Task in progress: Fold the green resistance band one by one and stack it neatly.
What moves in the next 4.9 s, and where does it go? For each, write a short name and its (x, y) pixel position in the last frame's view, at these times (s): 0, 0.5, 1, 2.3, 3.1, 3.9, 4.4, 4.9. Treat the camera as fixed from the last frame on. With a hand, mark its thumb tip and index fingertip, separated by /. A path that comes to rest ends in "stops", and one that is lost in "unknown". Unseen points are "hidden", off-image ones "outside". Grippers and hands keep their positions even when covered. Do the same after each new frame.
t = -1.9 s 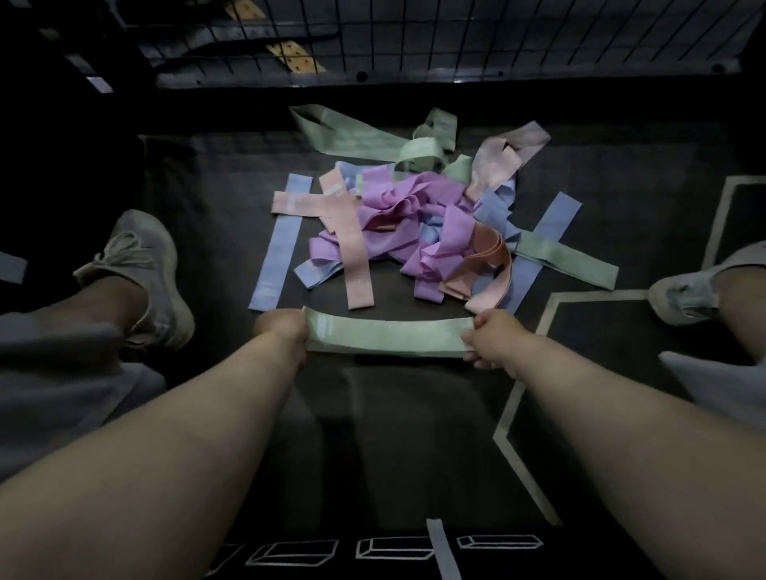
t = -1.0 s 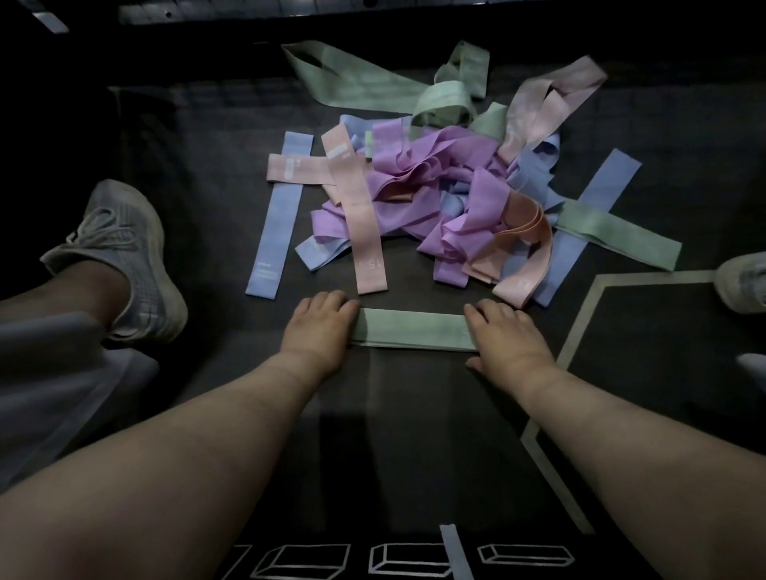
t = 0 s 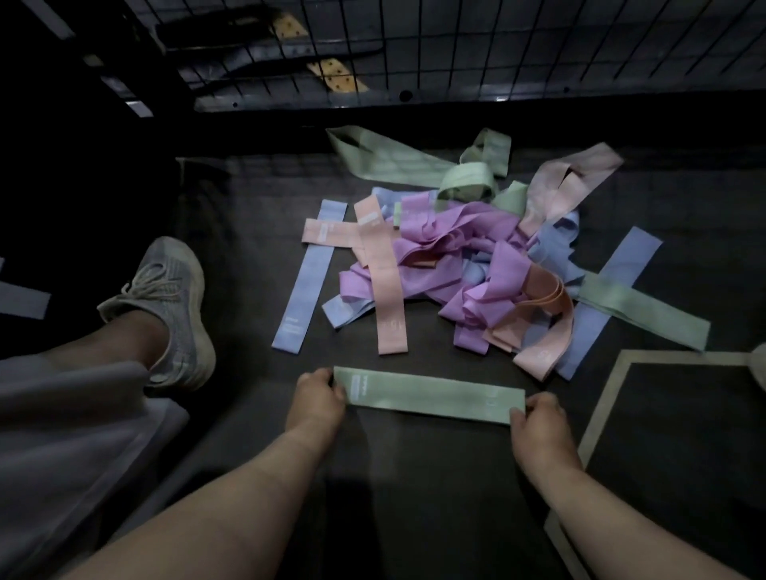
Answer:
green resistance band: (638, 309) (638, 309) (642, 311) (684, 280) (605, 561) (544, 420) (523, 451) (443, 425)
peach resistance band: (541, 313) (541, 305) (514, 306) hidden hidden (508, 254) stops
left hand: (339, 386)/(338, 380) (377, 342)/(355, 324) (498, 320)/(499, 275) (589, 341)/(601, 199) outside (297, 398)/(310, 396) (288, 381)/(289, 383) (298, 392)/(296, 389)
right hand: (515, 409)/(527, 406) (538, 302)/(585, 289) (587, 306)/(591, 300) (616, 263)/(619, 275) outside outside outside/(761, 445) (590, 414)/(595, 410)

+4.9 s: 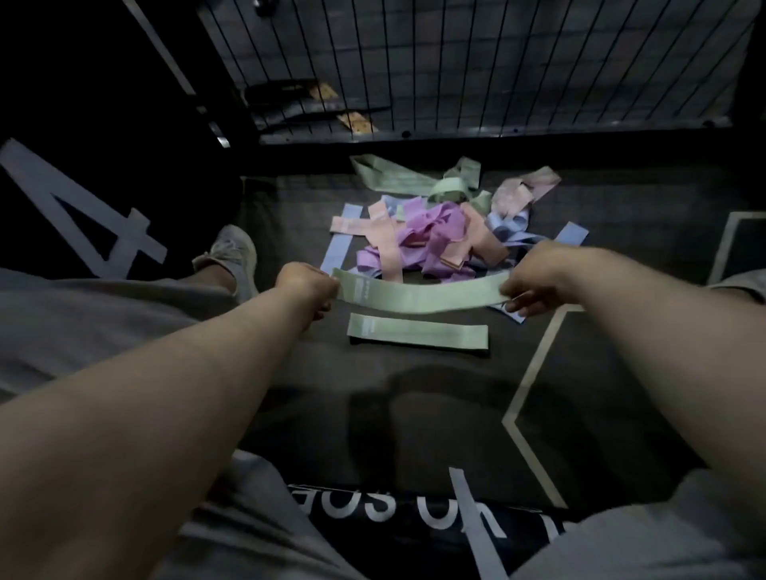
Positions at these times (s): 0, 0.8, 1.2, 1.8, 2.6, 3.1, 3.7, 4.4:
green resistance band: (421, 297) (419, 326) stops
bunch of purple resistance bands: (429, 234) (429, 234) (429, 234) (429, 234) (429, 234) (429, 234) (432, 233) (448, 244)
peach resistance band: (476, 237) (476, 237) (476, 237) (476, 237) (476, 237) (476, 237) (481, 227) (510, 238)
left hand: (335, 286)/(334, 284) (359, 316)/(355, 316) (375, 330)/(373, 300) (371, 329)/(360, 300) (371, 326)/(378, 311) (373, 287)/(371, 281) (407, 218)/(410, 219) (416, 218)/(420, 221)
right hand: (508, 293)/(511, 291) (486, 333)/(490, 335) (458, 347)/(465, 309) (452, 335)/(469, 308) (475, 343)/(466, 315) (466, 295)/(472, 281) (443, 245)/(437, 231) (473, 254)/(477, 246)

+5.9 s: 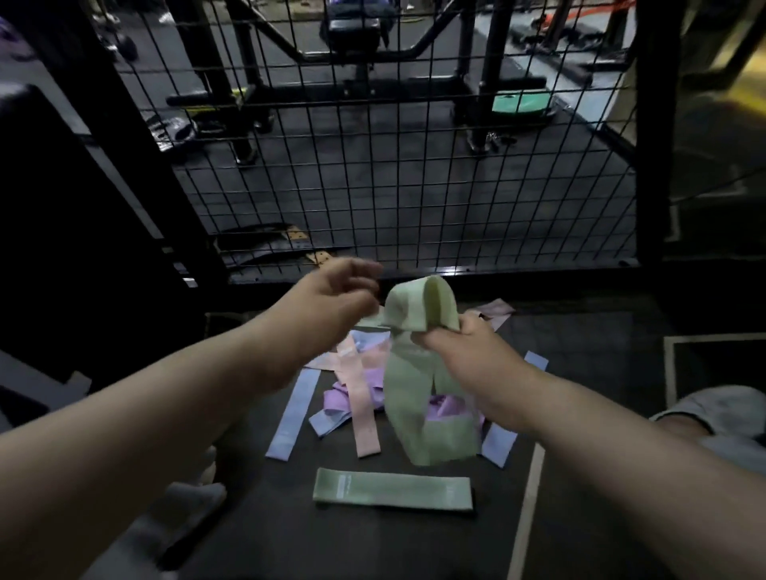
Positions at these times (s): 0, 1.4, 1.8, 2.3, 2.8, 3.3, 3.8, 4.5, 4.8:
green resistance band: (421, 359) (421, 371) (444, 360) (487, 355) (481, 367) (453, 400) (439, 386) (393, 401) (396, 419)
left hand: (385, 306)/(386, 276) (400, 350)/(406, 320) (429, 389)/(448, 371) (408, 465)/(427, 457) (382, 468)/(404, 465) (411, 413)/(427, 379) (407, 425)/(432, 400) (386, 422)/(405, 406) (395, 421)/(406, 376)
right hand: (407, 336)/(402, 333) (430, 328)/(434, 339) (484, 283)/(467, 293) (587, 267)/(555, 261) (573, 272)/(538, 265) (414, 350)/(419, 361) (460, 307)/(455, 305) (464, 329)/(461, 328) (440, 350)/(440, 345)

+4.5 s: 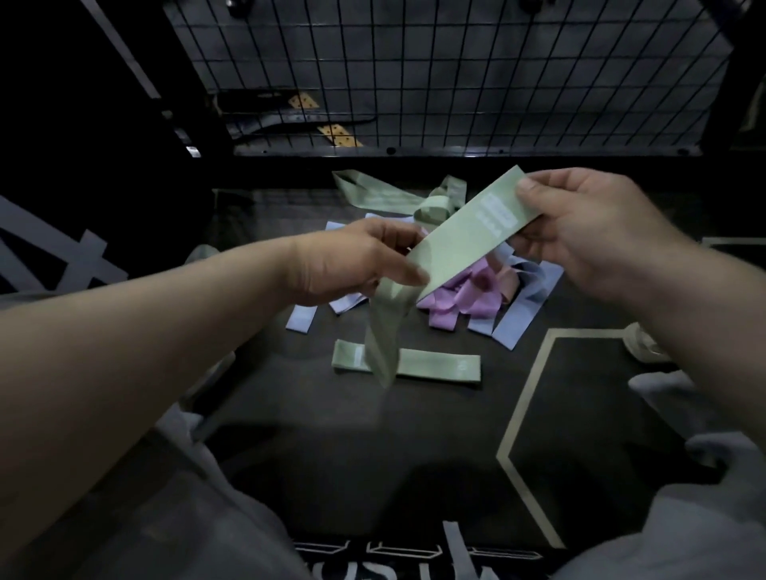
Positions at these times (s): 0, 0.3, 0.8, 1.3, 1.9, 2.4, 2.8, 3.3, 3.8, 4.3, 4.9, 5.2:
green resistance band: (429, 263) (432, 279) (434, 289) (393, 287) (409, 346) (409, 360) (410, 358) (407, 360) (404, 354) (408, 355) stops
left hand: (420, 284)/(443, 267) (432, 281)/(444, 240) (434, 225)/(440, 229) (295, 202)/(304, 196) (332, 334)/(324, 332) (335, 352)/(336, 347) (347, 351)/(335, 336) (382, 359)/(392, 341) (343, 355)/(316, 332) (366, 365)/(357, 327) (361, 349)/(333, 318) (344, 341)/(335, 345)
right hand: (517, 187)/(514, 186) (491, 205)/(491, 200) (435, 293)/(426, 258) (466, 356)/(467, 356) (481, 348)/(484, 353) (472, 364)/(480, 367) (463, 371)/(486, 348) (433, 378)/(429, 344) (476, 353)/(501, 349) (448, 367)/(471, 335) (458, 350)/(489, 337) (464, 367)/(475, 373)

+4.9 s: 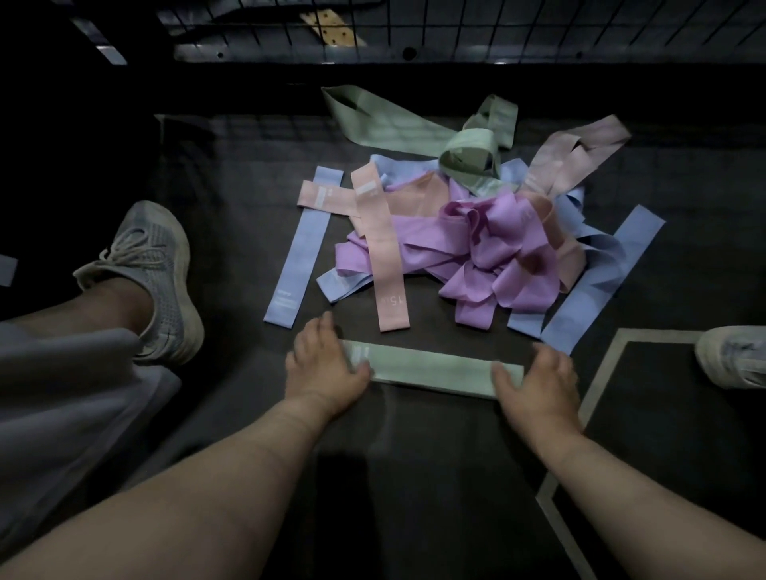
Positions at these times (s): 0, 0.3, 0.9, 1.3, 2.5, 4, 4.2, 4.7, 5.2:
green resistance band: (470, 157) (470, 157) (470, 157) (473, 156) (729, 277) (517, 406) (554, 374) (635, 340) (524, 311)
left hand: (363, 357)/(324, 312) (340, 343)/(329, 343) (382, 239)/(373, 229) (438, 180)/(432, 167) unknown
right hand: (496, 363)/(538, 343) (499, 379)/(513, 384) (493, 203)/(499, 180) (502, 167)/(496, 160) unknown

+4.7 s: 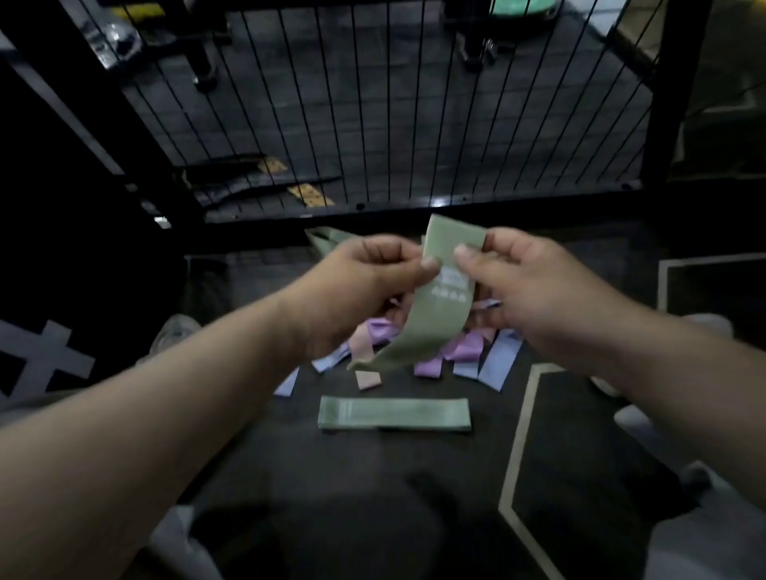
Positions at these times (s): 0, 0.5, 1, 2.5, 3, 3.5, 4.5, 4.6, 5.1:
green resistance band: (433, 311) (392, 310) (363, 294) (395, 408) (395, 408) (395, 410) (398, 407) (397, 411) (403, 404)
left hand: (430, 271)/(430, 283) (331, 239)/(342, 230) (264, 225)/(266, 219) (322, 403)/(320, 400) (349, 419)/(355, 378) (350, 423)/(354, 395) (344, 416)/(352, 387) (342, 413)/(348, 392) (357, 381)/(348, 363)
right hand: (456, 252)/(444, 254) (425, 382)/(408, 371) (461, 356)/(456, 359) (460, 398)/(467, 399) (428, 437)/(427, 383) (439, 421)/(428, 395) (445, 432)/(438, 379) (452, 422)/(438, 386) (440, 382)/(445, 349)

